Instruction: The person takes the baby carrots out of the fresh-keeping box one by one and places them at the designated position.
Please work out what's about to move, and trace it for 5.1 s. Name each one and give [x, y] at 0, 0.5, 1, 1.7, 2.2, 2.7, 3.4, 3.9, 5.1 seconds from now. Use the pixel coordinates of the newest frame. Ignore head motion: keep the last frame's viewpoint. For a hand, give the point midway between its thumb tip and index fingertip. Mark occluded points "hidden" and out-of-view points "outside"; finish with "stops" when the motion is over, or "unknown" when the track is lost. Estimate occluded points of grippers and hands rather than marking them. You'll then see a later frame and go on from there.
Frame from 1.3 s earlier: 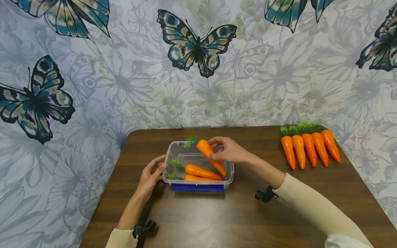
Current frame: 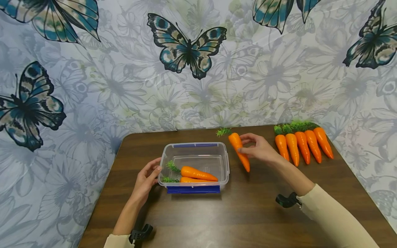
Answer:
orange carrot with green top: [239, 150] [249, 152] [258, 153] [268, 153] [269, 151] [272, 151] [268, 152] stops
right hand: [234, 144] [243, 146] [253, 146] [262, 147] [265, 148] [268, 145] [261, 142] [247, 144] [209, 148]

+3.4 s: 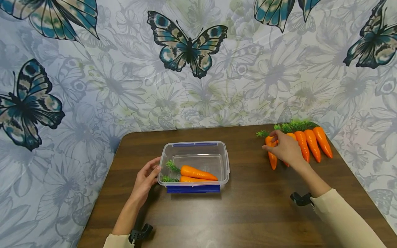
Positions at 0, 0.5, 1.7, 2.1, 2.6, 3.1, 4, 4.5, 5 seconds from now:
right hand: [261, 142] [247, 143] [209, 148] [201, 154] [194, 162] [189, 171] [185, 172] [187, 170] [189, 164]

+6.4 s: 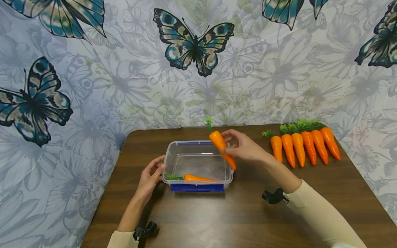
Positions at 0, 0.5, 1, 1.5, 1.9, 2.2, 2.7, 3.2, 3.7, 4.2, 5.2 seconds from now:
orange carrot with green top: [223, 148] [233, 147] [247, 151] [259, 152] [265, 151] [266, 151] [268, 152] [269, 153] [266, 153] stops
right hand: [216, 144] [227, 142] [241, 144] [253, 145] [260, 146] [261, 146] [263, 146] [264, 146] [263, 145] [258, 143] [223, 148]

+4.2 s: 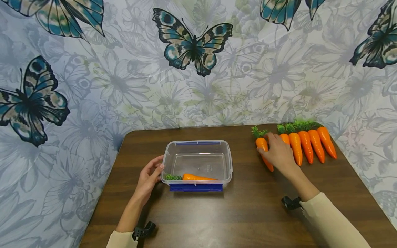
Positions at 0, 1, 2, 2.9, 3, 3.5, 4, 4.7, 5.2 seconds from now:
orange carrot with green top: [198, 178] [198, 178] [198, 178] [197, 178] [197, 178] [197, 178] [200, 175] [203, 165] [211, 156]
right hand: [256, 143] [221, 148] [193, 170] [187, 177] [188, 178] [188, 179] [188, 172] [192, 160] [200, 150]

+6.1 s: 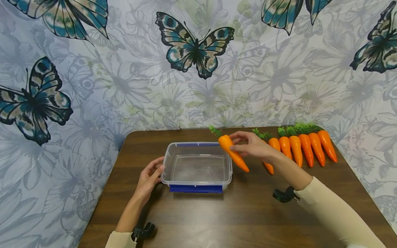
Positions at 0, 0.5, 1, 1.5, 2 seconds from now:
orange carrot with green top: [233, 152] [246, 154] [254, 155] stops
right hand: [224, 143] [238, 145] [246, 146] [249, 148] [248, 149]

